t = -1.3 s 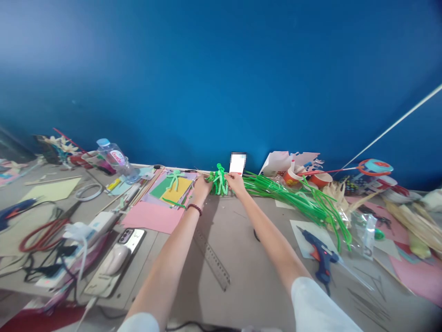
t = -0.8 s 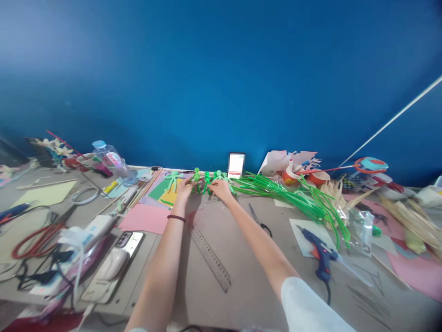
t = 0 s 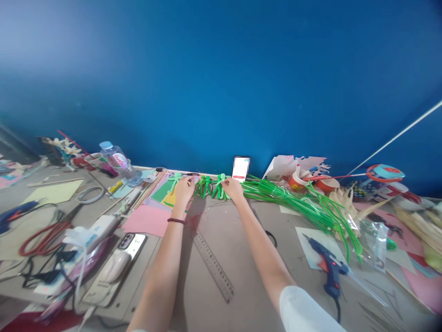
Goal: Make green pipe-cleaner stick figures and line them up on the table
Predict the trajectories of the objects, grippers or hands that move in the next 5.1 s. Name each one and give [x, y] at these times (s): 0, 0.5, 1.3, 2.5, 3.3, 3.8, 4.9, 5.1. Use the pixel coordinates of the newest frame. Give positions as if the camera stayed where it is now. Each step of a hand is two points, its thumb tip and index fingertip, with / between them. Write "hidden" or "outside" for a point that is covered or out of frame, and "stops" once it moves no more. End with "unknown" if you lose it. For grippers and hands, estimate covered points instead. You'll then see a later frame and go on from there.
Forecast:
pale mint pipe-cleaner figure: [220, 186] [223, 183] [221, 184] [226, 187] [224, 182] [224, 183] [228, 190] [228, 190]
bright green pipe-cleaner figure: [217, 185] [218, 185] [226, 187] [226, 187] [226, 187] [232, 188] [230, 176] [231, 178]
left hand: [193, 180]/[196, 178] [211, 189]/[212, 189] [218, 197]/[214, 196] [215, 188]/[216, 185] [213, 185]/[215, 182] [215, 185]/[217, 181] [216, 181]/[218, 179] [220, 181]/[221, 181]
right hand: [221, 183]/[222, 185] [223, 188]/[224, 176] [224, 186]/[224, 178] [230, 182]/[229, 185] [224, 180]/[225, 183] [224, 177]/[227, 178] [230, 171]/[226, 170] [231, 172]/[226, 170]

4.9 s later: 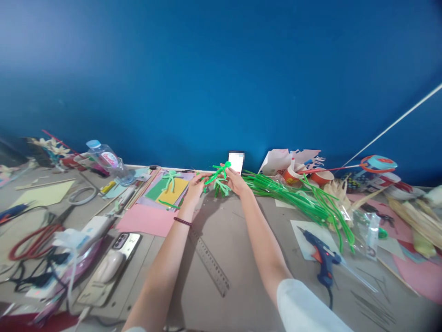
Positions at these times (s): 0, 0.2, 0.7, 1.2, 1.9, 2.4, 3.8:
bright green pipe-cleaner figure: [220, 172] [220, 174] [219, 176] [220, 175] [220, 175] [229, 183] [222, 179]
left hand: [210, 177]/[211, 175] [213, 178]/[215, 177] [219, 178]/[220, 179] unknown
right hand: [224, 167]/[220, 167] [225, 168]/[220, 166] [221, 174]/[213, 172] [222, 170]/[219, 172] [223, 170]/[217, 170] [227, 176]/[225, 175] [217, 183]/[215, 171]

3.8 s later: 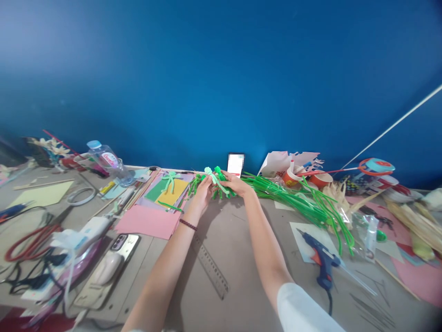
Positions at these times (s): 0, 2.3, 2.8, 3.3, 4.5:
lime green pipe-cleaner figure: hidden [219, 177] [214, 181] [211, 182] [231, 203]
pale mint pipe-cleaner figure: [214, 180] [222, 177] [218, 178] [223, 182] [228, 185]
left hand: [213, 176]/[217, 175] [219, 183]/[217, 176] [215, 180]/[214, 180] [211, 178]/[210, 177] [228, 195]/[227, 192]
right hand: [217, 184]/[215, 173] [220, 173]/[220, 173] [218, 177]/[218, 177] [219, 179]/[220, 177] [230, 197]/[230, 192]

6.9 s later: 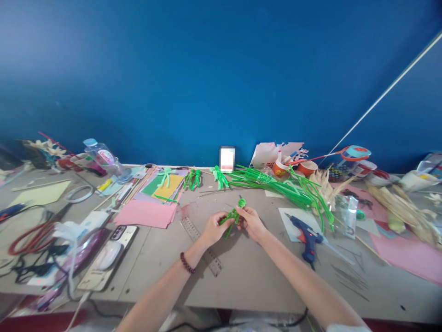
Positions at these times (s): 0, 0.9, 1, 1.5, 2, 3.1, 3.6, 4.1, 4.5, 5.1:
lime green pipe-cleaner figure: [235, 215] [228, 211] [228, 211] [228, 211] [222, 209] [223, 212] [225, 211] [226, 211] stops
left hand: [236, 219]/[233, 224] [229, 213]/[229, 214] [229, 213]/[228, 213] [230, 213]/[229, 214] [222, 207]/[220, 209] [223, 210]/[221, 213] [224, 210]/[222, 214] [226, 213]/[224, 217] [227, 213]/[224, 215] [230, 215]/[229, 214]
right hand: [236, 208]/[237, 213] [230, 215]/[232, 214] [230, 215]/[232, 216] [230, 215]/[231, 216] [226, 222]/[226, 217] [228, 220]/[226, 215] [227, 220]/[226, 216] [228, 222]/[226, 220] [230, 216]/[230, 218] [228, 221]/[230, 220]

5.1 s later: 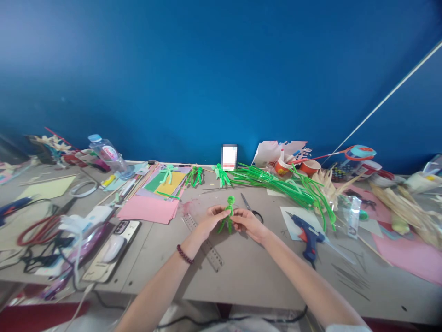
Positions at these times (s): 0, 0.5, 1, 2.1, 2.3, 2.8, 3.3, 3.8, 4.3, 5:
right hand: [230, 218]/[232, 218] [231, 216]/[234, 217] [234, 213]/[235, 213] [235, 210]/[234, 209] [233, 212]/[234, 211] [231, 214]/[234, 213] [232, 213]/[237, 214] [235, 210]/[238, 211] [239, 205]/[242, 207] [240, 205]/[238, 205]

